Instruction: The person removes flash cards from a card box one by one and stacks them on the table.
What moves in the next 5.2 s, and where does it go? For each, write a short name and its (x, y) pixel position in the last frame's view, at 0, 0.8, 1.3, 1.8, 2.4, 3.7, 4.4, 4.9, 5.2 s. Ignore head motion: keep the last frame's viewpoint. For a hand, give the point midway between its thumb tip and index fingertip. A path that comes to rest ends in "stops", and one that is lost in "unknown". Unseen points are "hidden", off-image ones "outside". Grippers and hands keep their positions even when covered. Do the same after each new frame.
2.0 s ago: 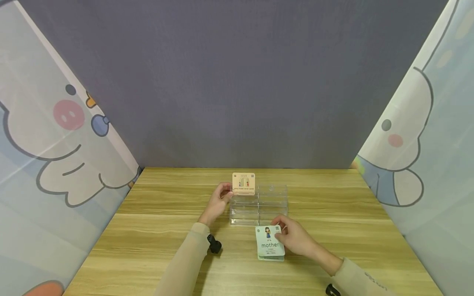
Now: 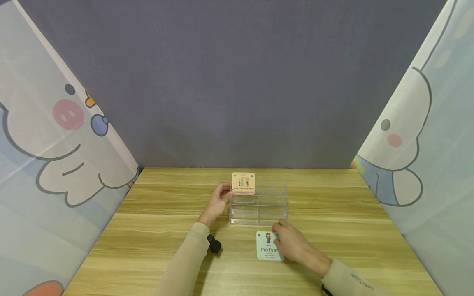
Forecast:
right hand: (275, 243) (276, 241) (269, 225) (268, 218) (266, 203) (258, 182) (251, 176) (249, 177) (249, 179)

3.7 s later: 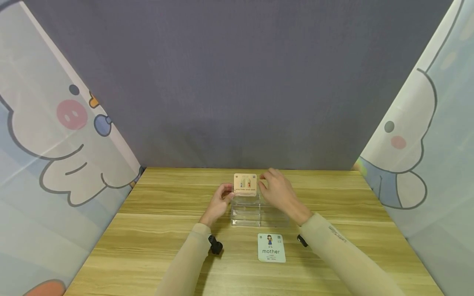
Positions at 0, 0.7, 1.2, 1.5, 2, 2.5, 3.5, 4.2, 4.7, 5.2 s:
right hand: (260, 183) (253, 177) (250, 178) (250, 180) (250, 180) (250, 180) (252, 175) (254, 173) (257, 174) (261, 176)

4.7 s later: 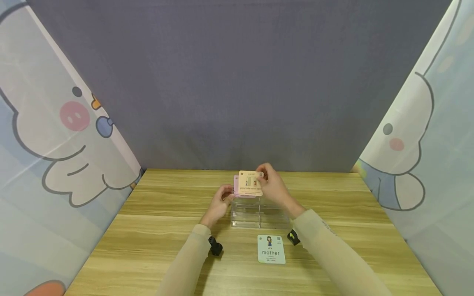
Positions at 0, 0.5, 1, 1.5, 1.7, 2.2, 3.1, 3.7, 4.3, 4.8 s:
peach "play hide-and-seek" flash card: (251, 183) (253, 184) (256, 185) (258, 188) (259, 190) (260, 197) (263, 204) (267, 209) (267, 217) (271, 224)
right hand: (257, 176) (261, 177) (264, 179) (267, 182) (268, 184) (269, 191) (272, 198) (275, 204) (276, 212) (279, 218)

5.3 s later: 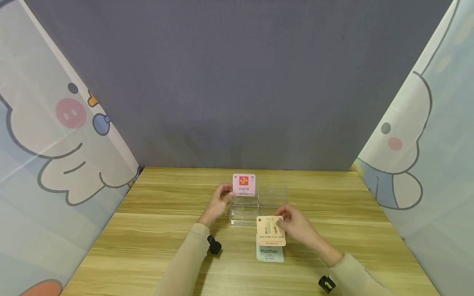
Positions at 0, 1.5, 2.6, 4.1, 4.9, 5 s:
peach "play hide-and-seek" flash card: (271, 231) (270, 246) stops
right hand: (278, 224) (275, 239) (275, 242) (270, 233) (264, 218) (263, 217)

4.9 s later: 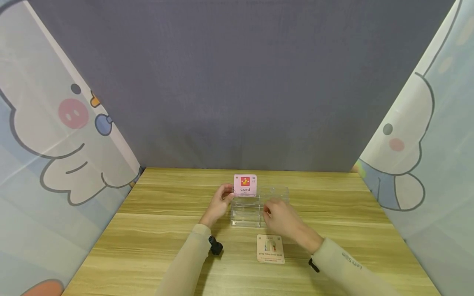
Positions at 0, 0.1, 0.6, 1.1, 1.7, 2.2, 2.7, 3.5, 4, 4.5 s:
right hand: (265, 219) (264, 218) (262, 208) (259, 200) (257, 191) (253, 182) (251, 178) stops

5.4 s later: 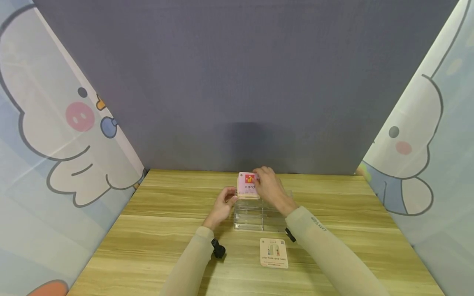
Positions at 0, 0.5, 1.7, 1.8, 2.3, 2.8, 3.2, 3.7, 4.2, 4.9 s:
pink "card" flash card: (250, 183) (250, 183) (252, 182) (253, 182) (255, 184) (258, 187) (260, 190) (263, 193) (265, 196) (268, 201)
right hand: (253, 178) (254, 177) (255, 175) (256, 175) (259, 177) (262, 179) (265, 182) (268, 186) (271, 189) (273, 193)

